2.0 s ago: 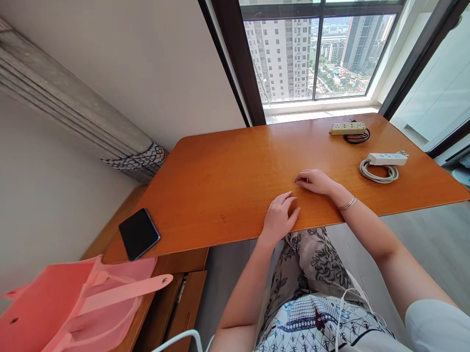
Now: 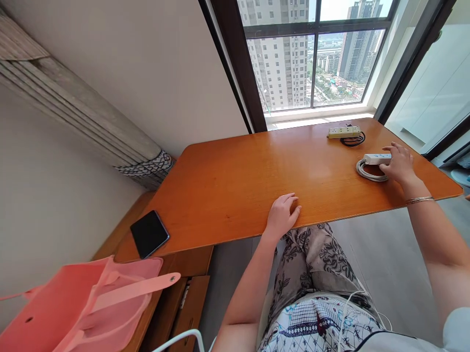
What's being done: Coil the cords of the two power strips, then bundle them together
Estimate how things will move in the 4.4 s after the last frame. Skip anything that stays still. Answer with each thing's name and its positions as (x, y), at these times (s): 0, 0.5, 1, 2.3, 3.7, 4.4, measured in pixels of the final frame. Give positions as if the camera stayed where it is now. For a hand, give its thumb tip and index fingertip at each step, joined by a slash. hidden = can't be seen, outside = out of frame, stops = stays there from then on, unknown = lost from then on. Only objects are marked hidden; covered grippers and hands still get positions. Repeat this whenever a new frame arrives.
white power strip with white cord: (382, 158) (358, 148) (340, 149) (375, 159) (396, 162) (396, 164)
left hand: (298, 206)/(299, 200) (298, 205)/(299, 195) (300, 195)/(291, 180) (216, 169)/(226, 162) (195, 176)/(196, 179) (229, 180)/(228, 172)
right hand: (382, 162)/(381, 149) (353, 153)/(359, 150) (332, 149)/(340, 155) (366, 157)/(377, 164) (386, 161)/(397, 164) (385, 164)/(397, 165)

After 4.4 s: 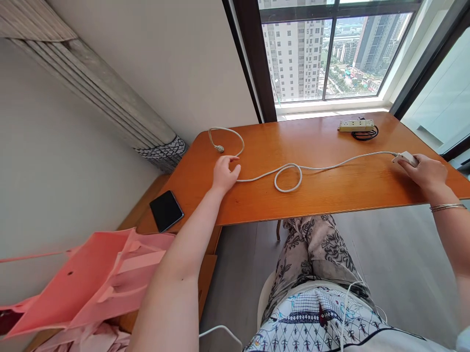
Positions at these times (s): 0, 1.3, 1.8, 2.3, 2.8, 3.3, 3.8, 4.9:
white power strip with white cord: (408, 160) (421, 157) (423, 155) (426, 158) stops
cream power strip with black cord: (356, 125) (356, 125) (356, 125) (356, 125) (356, 125) (356, 125) (358, 130) (306, 169)
left hand: (238, 167)/(237, 160) (184, 181)/(176, 187) (210, 172)/(208, 170) (257, 179)/(258, 181) (251, 178)/(253, 180) (255, 180)/(259, 176) (267, 184)/(273, 180) (302, 158)/(296, 141)
right hand: (396, 161)/(409, 163) (416, 161)/(427, 162) (416, 157)/(423, 145) (401, 158)/(405, 153) (368, 145)/(369, 136) (360, 144)/(365, 132) (355, 146)/(356, 141) (310, 158)/(302, 149)

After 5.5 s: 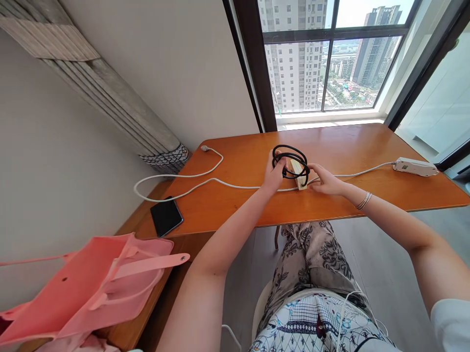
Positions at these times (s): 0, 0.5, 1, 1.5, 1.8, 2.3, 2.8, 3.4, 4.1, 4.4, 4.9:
cream power strip with black cord: (300, 174) (301, 170) (317, 177) (314, 176) (314, 175) (316, 175) (317, 174) (317, 174) (314, 175) (311, 173) (370, 146)
left hand: (287, 153)/(282, 158) (272, 143)/(270, 151) (255, 143)/(268, 153) (272, 168)/(268, 149) (276, 164)/(267, 147) (276, 147)/(280, 158) (280, 154)/(279, 160) (295, 168)/(279, 146) (305, 165)/(300, 159) (291, 165)/(289, 164) unknown
right hand: (305, 186)/(299, 166) (303, 175)/(302, 162) (327, 157)/(321, 154) (311, 160)/(308, 156) (310, 155)/(305, 154) (300, 148)/(297, 131) (317, 135)/(311, 136) (333, 128)/(319, 129) (318, 132)/(305, 135) (303, 168)/(298, 153) (356, 146)/(371, 130)

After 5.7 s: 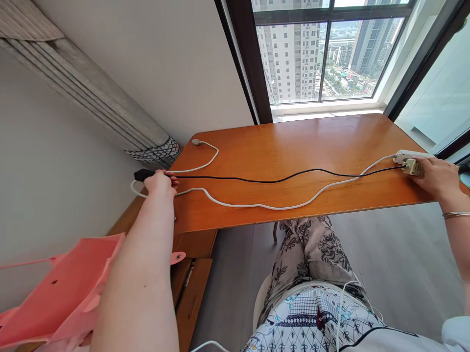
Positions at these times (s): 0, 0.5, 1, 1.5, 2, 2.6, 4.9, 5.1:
white power strip with white cord: (413, 155) (413, 155) (413, 155) (413, 155) (411, 155) (412, 157) (311, 160) (292, 159)
cream power strip with black cord: (413, 168) (419, 163) (421, 167) (421, 167) (421, 167) (424, 168) (319, 182) (297, 182)
right hand: (409, 171)/(415, 159) (401, 169)/(408, 153) (372, 173)/(371, 155) (330, 186)/(328, 169) (334, 181)/(332, 179) (296, 170)/(291, 155) unknown

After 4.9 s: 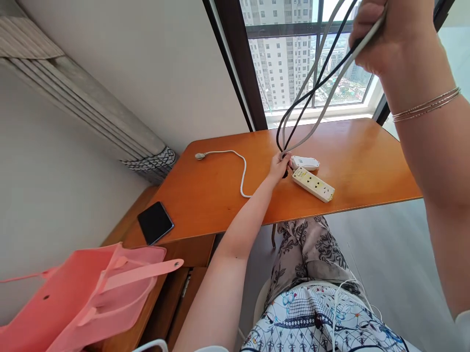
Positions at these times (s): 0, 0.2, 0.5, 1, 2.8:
white power strip with white cord: (305, 163) (287, 163) (283, 162) (278, 162) (270, 156)
cream power strip with black cord: (314, 184) (293, 185) (287, 185) (280, 185) (270, 181)
left hand: (294, 152)/(289, 158) (281, 154)/(273, 159) (276, 161)/(269, 163) (267, 153)/(260, 157) (265, 145)/(262, 148)

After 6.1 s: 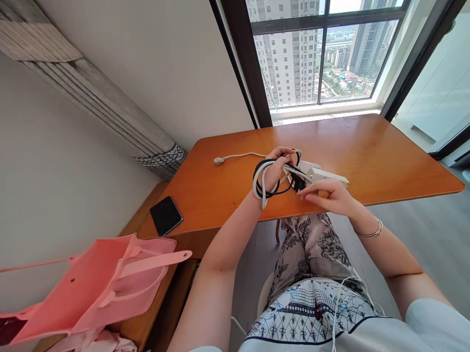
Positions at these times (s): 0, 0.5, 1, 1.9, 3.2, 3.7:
cream power strip with black cord: (330, 179) (326, 181) (318, 177) (333, 182) (339, 177) (310, 176)
left hand: (291, 157)/(293, 154) (297, 159)/(296, 144) (291, 153)/(290, 142) (291, 154)/(285, 153) (303, 157)/(296, 159) (304, 161)/(297, 151)
right hand: (305, 193)/(295, 188) (297, 148)/(299, 152) (301, 132)/(302, 130) (286, 187)/(284, 182) (308, 161)/(306, 162) (307, 167)/(317, 159)

